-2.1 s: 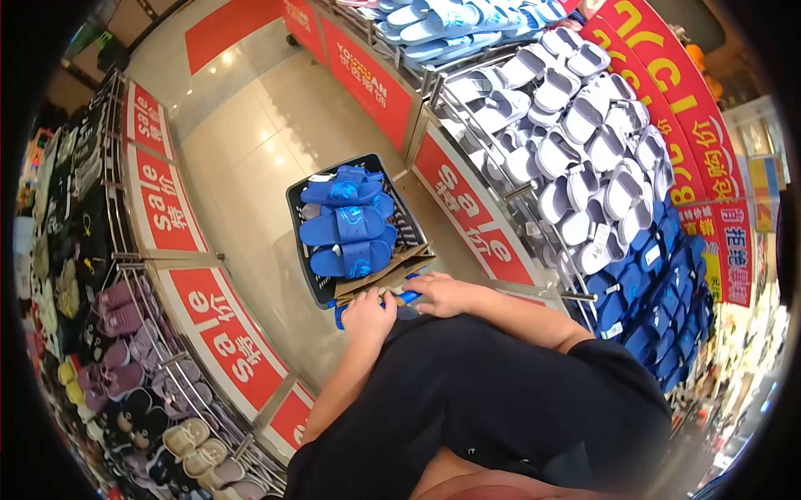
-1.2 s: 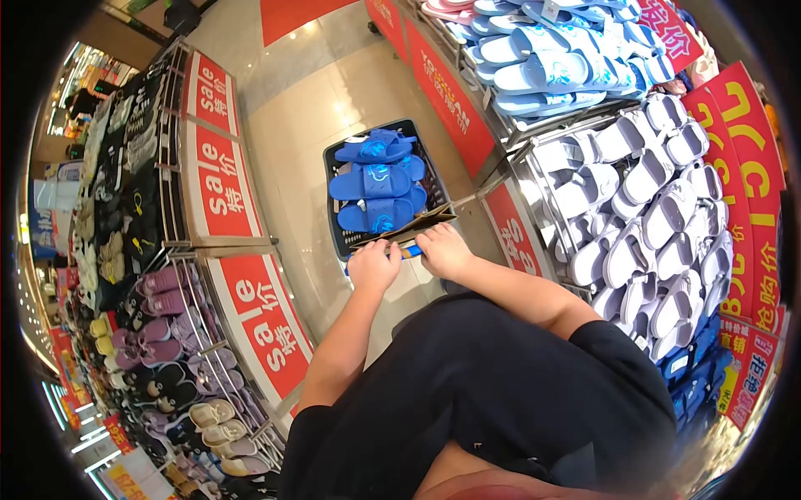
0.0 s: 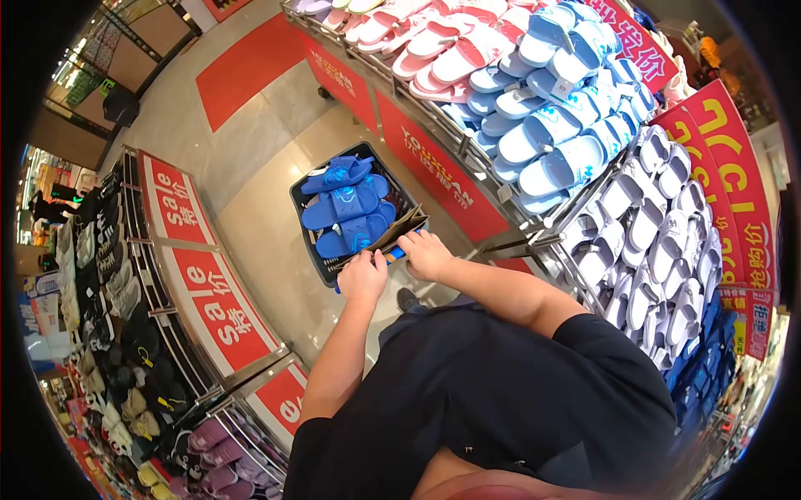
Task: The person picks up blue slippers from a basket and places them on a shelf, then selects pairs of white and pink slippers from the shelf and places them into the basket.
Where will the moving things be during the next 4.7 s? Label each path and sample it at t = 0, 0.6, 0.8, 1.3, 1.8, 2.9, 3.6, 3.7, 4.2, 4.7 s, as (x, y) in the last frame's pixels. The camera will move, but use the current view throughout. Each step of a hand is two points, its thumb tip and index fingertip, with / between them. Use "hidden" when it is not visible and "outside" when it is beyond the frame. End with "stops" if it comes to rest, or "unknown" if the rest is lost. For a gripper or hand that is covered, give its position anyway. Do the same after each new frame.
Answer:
black shopping basket cart with blue handle: (355, 215) (341, 156) (339, 143) (339, 126) (331, 131) (332, 122) (332, 122) (332, 122) (338, 128) (348, 123)
pair of dark blue slippers: (340, 192) (340, 192) (340, 192) (340, 192) (340, 192) (324, 75) (379, 50) (385, 51) (413, 21) (460, 10)
left hand: (376, 252)/(369, 261) (337, 205)/(331, 212) (330, 193)/(325, 199) (329, 178)/(323, 184) (339, 180)/(334, 185) (321, 102)/(318, 106) (370, 114)/(374, 100) (376, 116)/(380, 103) (344, 160)/(339, 155) (342, 150)/(339, 151)
right hand: (412, 261)/(404, 245) (375, 217)/(366, 200) (376, 207)/(359, 189) (377, 187)/(354, 170) (365, 170)/(356, 171) (376, 153)/(371, 156) (374, 98)/(381, 89) (377, 100)/(389, 87) (412, 75)/(417, 56) (466, 63)/(465, 46)

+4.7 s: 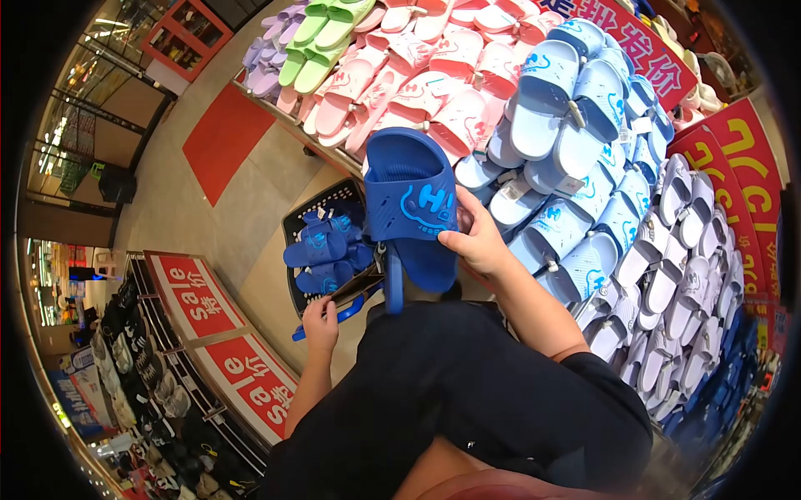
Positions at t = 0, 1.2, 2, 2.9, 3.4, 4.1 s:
black shopping basket cart with blue handle: (333, 252) (328, 230) stops
pair of dark blue slippers: (408, 215) (428, 171) (443, 173) (442, 52) (487, 36) (487, 40)
left hand: (333, 303)/(332, 300) (411, 193)/(403, 176) (424, 185)/(424, 179) (442, 44)/(432, 46) (491, 21)/(484, 18) (478, 83)/(474, 56)
right hand: (439, 237)/(435, 187) (461, 192)/(468, 160) (476, 193)/(485, 167) (470, 253)/(465, 232) (516, 277)/(519, 261) (495, 252)/(493, 240)

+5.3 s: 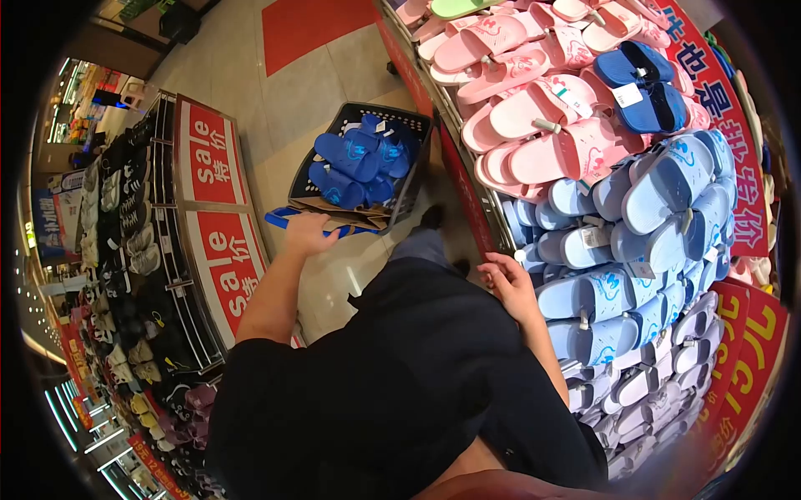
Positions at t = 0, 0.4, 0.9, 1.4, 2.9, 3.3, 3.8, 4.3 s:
pair of dark blue slippers: (343, 167) (339, 160) (343, 166) (402, 67) (601, 101) stops
pair of dark blue slippers: hidden hidden hidden (387, 117) (346, 167) (340, 162) (389, 117) (519, 126)
left hand: (337, 233)/(327, 221) (324, 179)/(318, 164) (340, 160)/(342, 153) (368, 56)/(377, 51) (332, 173)/(320, 167) (338, 171)/(337, 166) (362, 124)/(373, 111) (506, 117)/(518, 86)
right hand: (492, 268)/(487, 257) (493, 225)/(488, 212) (464, 135)/(464, 125) (472, 140)/(495, 109) (396, 138)/(391, 131) (402, 152)/(404, 149) (410, 126)/(410, 121) (577, 144)/(560, 136)

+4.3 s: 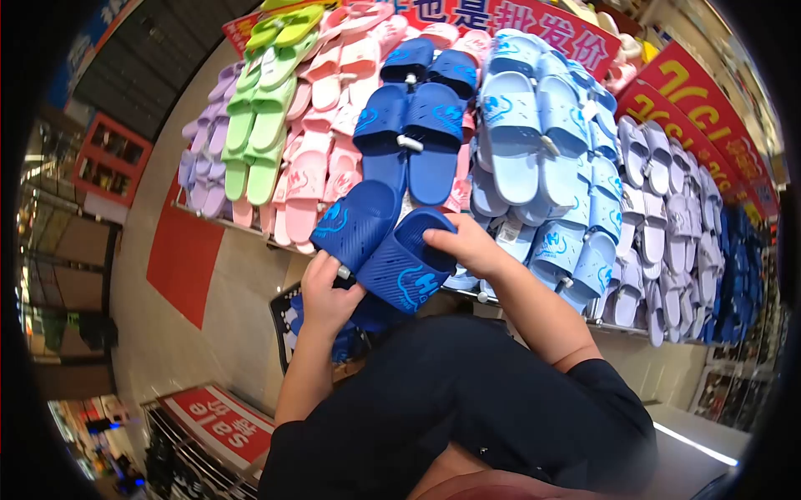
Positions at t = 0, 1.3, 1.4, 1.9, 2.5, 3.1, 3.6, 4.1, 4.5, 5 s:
black shopping basket cart with blue handle: (307, 325) (307, 325) (307, 325) (307, 325) (307, 325) (307, 325) (307, 325) (307, 325) (307, 325) (321, 345)
pair of dark blue slippers: (386, 244) (436, 44) stops
pair of dark blue slippers: (330, 324) (330, 324) (330, 324) (328, 333) (335, 327) (341, 292) (429, 111) (430, 78) (412, 85) (412, 85)
left hand: (372, 271)/(355, 243) (320, 152)/(306, 134) (276, 230)/(264, 221) (322, 351)/(313, 351) (318, 337)/(317, 330) (330, 336)/(315, 311) (423, 135)/(403, 110) (426, 76)/(419, 70) (303, 355)/(295, 352) (320, 411)/(320, 412)
right hand: (426, 236)/(412, 235) (499, 287)/(487, 266) (475, 287)/(461, 274) (361, 325)/(355, 318) (348, 327)/(349, 316) (356, 304)/(349, 293) (537, 221)/(520, 182) (513, 277)/(500, 260) (449, 313)/(433, 306) (388, 344)/(387, 337)

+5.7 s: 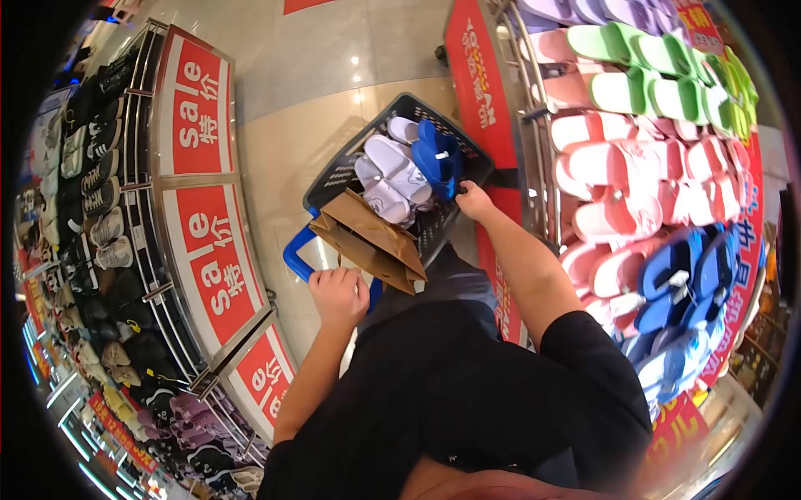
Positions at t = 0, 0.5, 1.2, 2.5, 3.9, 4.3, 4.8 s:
black shopping basket cart with blue handle: (398, 187) (397, 185) (390, 181) (512, 315) (414, 221) (418, 216) (428, 206)
pair of dark blue slippers: (438, 159) (436, 163) (452, 172) (737, 299) (737, 259) stops
left hand: (358, 277)/(358, 272) (357, 275)/(359, 266) (359, 277)/(361, 271) (491, 344)/(501, 308) (390, 295)/(382, 292) (391, 293)/(383, 295) (389, 296)/(378, 297)
right hand: (458, 195)/(462, 184) (449, 164)/(456, 141) (464, 187)/(465, 174) (755, 353)/(763, 344) (736, 245)/(752, 243) (574, 294)/(581, 263) (483, 313)/(479, 296)

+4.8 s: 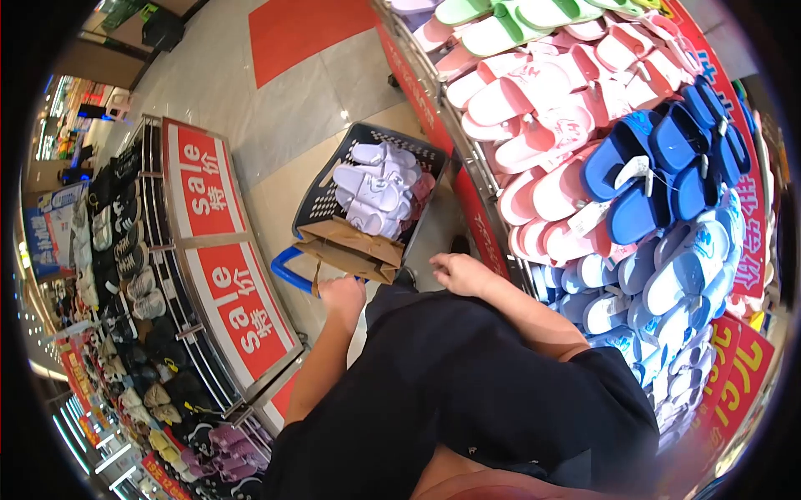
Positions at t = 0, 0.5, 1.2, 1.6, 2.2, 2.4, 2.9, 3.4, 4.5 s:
black shopping basket cart with blue handle: (370, 197) (370, 217) (382, 263) (388, 283) (396, 320) (418, 347) (457, 389) (498, 420) (484, 476)
left hand: (358, 282)/(350, 287) (359, 306)/(356, 294) (353, 318)/(371, 307) (372, 330)/(388, 316) (395, 331)/(401, 317) (411, 358)/(416, 341) (456, 405)/(455, 392) (491, 436)/(483, 427) (477, 493)/(466, 492)
right hand: (438, 275)/(433, 262) (457, 311)/(461, 298) (486, 381)/(486, 378) (472, 410)/(471, 405) (483, 433)/(485, 427) (480, 450)/(481, 445) (474, 461)/(475, 457) (511, 475)/(511, 472) (584, 486)/(597, 481)

